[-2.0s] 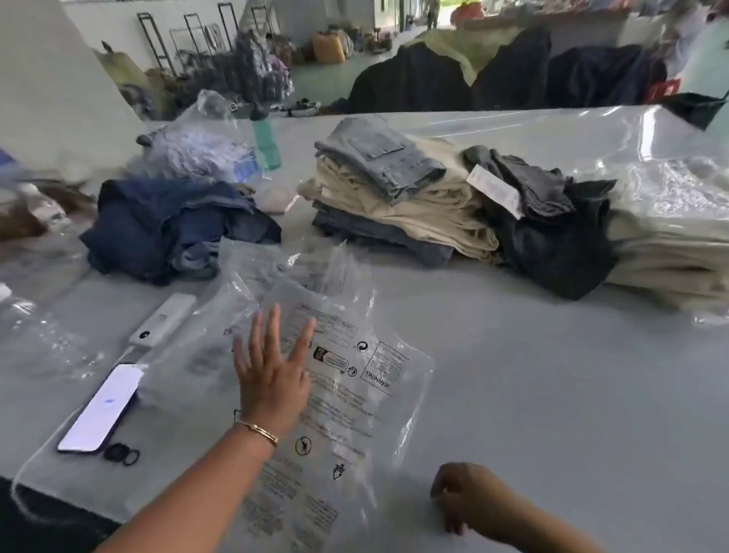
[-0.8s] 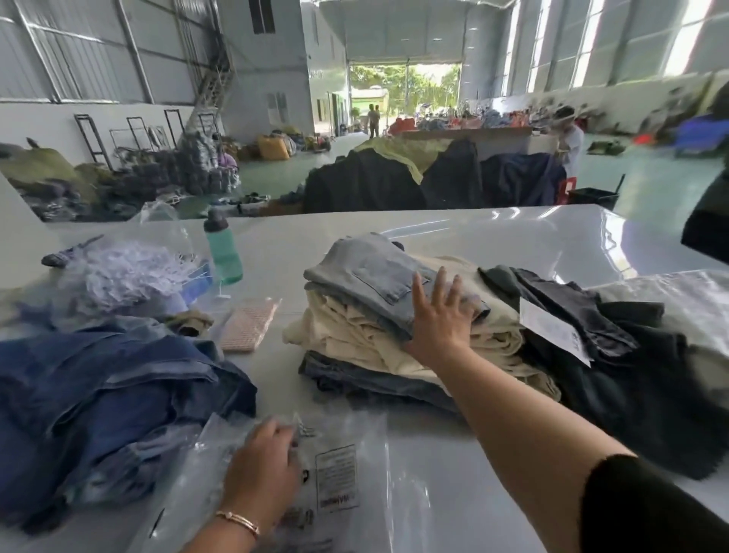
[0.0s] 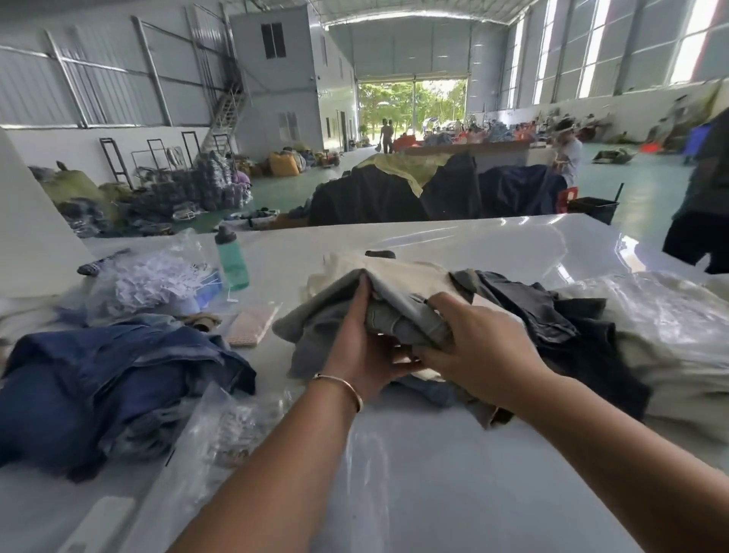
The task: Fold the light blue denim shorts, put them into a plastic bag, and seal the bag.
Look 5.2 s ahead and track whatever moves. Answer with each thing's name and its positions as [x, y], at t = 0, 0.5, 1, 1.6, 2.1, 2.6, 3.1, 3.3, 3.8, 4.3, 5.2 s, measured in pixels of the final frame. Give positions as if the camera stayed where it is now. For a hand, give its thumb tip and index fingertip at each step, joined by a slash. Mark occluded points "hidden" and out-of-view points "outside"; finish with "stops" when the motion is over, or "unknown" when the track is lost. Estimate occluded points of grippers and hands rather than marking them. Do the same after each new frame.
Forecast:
light blue denim shorts: [364, 314] outside outside outside outside outside outside outside outside outside outside
clear printed plastic bag: [251, 479] [251, 479] [251, 479] [251, 479] [251, 479] [251, 479] [251, 479] [251, 479] [251, 479] [251, 479] outside
left hand: [368, 274]/[425, 299] outside outside outside outside outside outside outside outside outside outside
right hand: [409, 342]/[426, 312] outside outside outside outside outside outside [717, 532]/outside outside outside outside

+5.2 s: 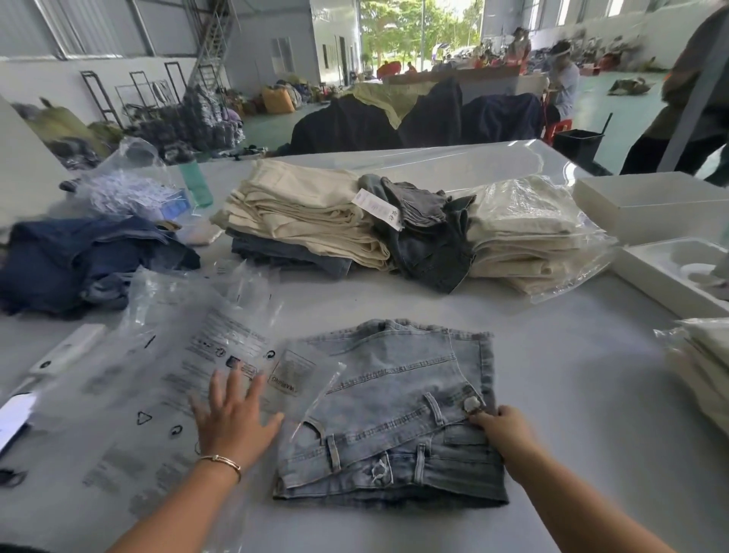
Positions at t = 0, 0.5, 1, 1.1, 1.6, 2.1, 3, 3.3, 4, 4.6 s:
light blue denim shorts: [393, 413] [399, 410] hidden hidden hidden hidden [347, 399] [354, 401] [294, 389] [303, 397]
clear printed plastic bag: [194, 428] [211, 429] hidden hidden hidden hidden [167, 351] stops
left hand: [282, 416]/[262, 374] [235, 384]/[233, 379] unknown
right hand: [468, 416]/[478, 426] [463, 385]/[479, 418] unknown

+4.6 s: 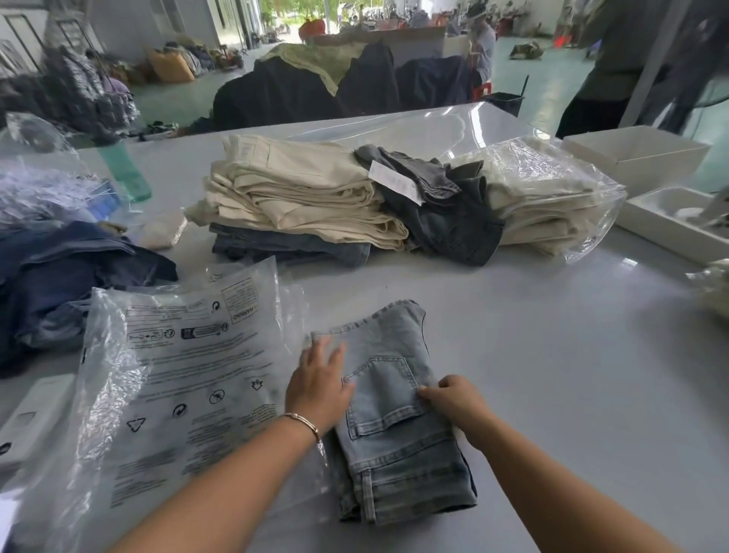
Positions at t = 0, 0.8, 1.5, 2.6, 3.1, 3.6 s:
light blue denim shorts: [393, 410] [444, 393] [460, 373] [494, 359] [515, 328] [454, 396]
clear printed plastic bag: [188, 393] [192, 403] [240, 378] [236, 382] [259, 382] [253, 413]
left hand: [351, 375]/[343, 340] [308, 410]/[293, 395] [348, 378]/[335, 364] [316, 454]/[330, 430] [390, 400]/[390, 396] [320, 391]/[332, 396]
right hand: [416, 384]/[431, 398] [461, 375]/[479, 365] [482, 340]/[458, 328] [484, 356]/[475, 345] [501, 336]/[505, 322] [452, 404]/[433, 377]

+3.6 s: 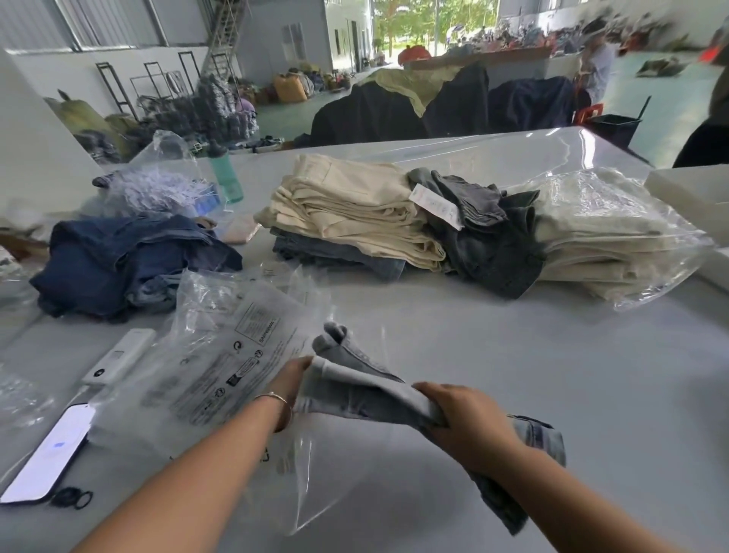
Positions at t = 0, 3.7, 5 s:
light blue denim shorts: [421, 410] [425, 342] [431, 348]
clear printed plastic bag: [262, 388] [412, 335] [419, 341]
left hand: [312, 381]/[322, 387] [387, 353]/[386, 345] [427, 377]/[431, 360]
right hand: [416, 417]/[406, 389] [464, 349]/[458, 356] [493, 409]/[484, 402]

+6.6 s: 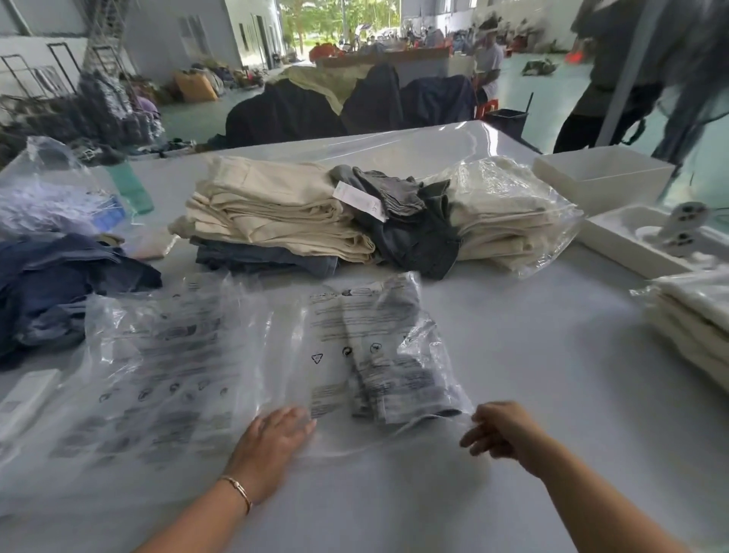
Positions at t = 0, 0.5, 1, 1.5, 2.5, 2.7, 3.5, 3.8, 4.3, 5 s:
light blue denim shorts: [396, 356] [408, 369] [407, 359] [406, 357] [402, 359] [402, 359] [402, 359] [402, 359] [428, 370] [655, 365]
clear printed plastic bag: [364, 365] [383, 369] [401, 351] [400, 333] [390, 364] [390, 369] [373, 372] [383, 386] [428, 370] [682, 356]
left hand: [278, 483]/[309, 440] [383, 343]/[380, 317] [398, 321]/[387, 299] [397, 298]/[391, 274] [477, 448]/[468, 442] [447, 449]/[449, 445] [262, 475]/[261, 475] [311, 433]/[286, 433] [393, 384]/[380, 391] [559, 383]/[555, 393]
right hand: [478, 424]/[476, 425] [483, 453]/[481, 445] [431, 367]/[447, 374] [428, 367]/[449, 375] [487, 436]/[492, 442] [493, 417]/[499, 426] [490, 408]/[493, 417] [497, 428]/[507, 432] [478, 389]/[482, 369] [641, 391]/[632, 361]

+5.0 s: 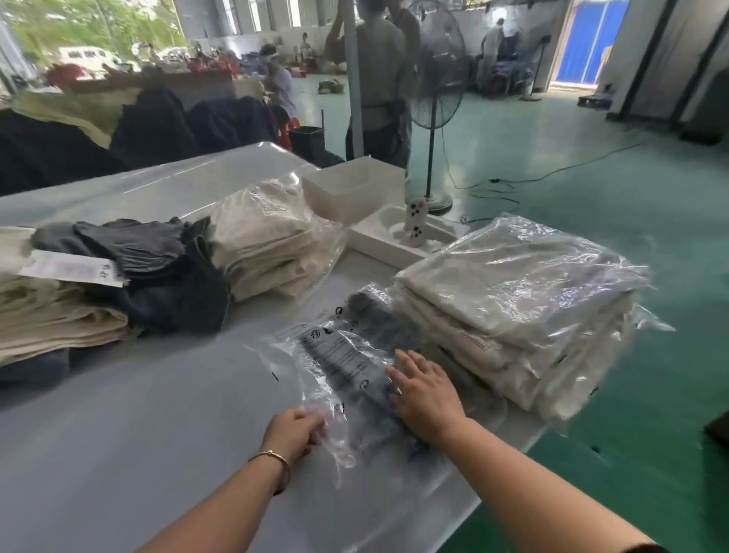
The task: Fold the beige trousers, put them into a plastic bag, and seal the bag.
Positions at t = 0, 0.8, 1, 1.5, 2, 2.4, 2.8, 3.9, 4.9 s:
light blue denim shorts: [382, 371] hidden hidden hidden hidden hidden outside stops
clear printed plastic bag: [364, 376] hidden hidden hidden hidden hidden outside stops
beige trousers: [23, 268] [23, 268] outside outside outside outside outside [74, 547] [196, 485]
left hand: [327, 414]/[323, 428] outside outside outside outside outside outside outside [209, 493]/[220, 486]
right hand: [392, 390]/[385, 362] [100, 457]/[78, 439] outside outside outside outside [128, 528]/[123, 476] [209, 365]/[215, 342] [210, 467]/[208, 456]

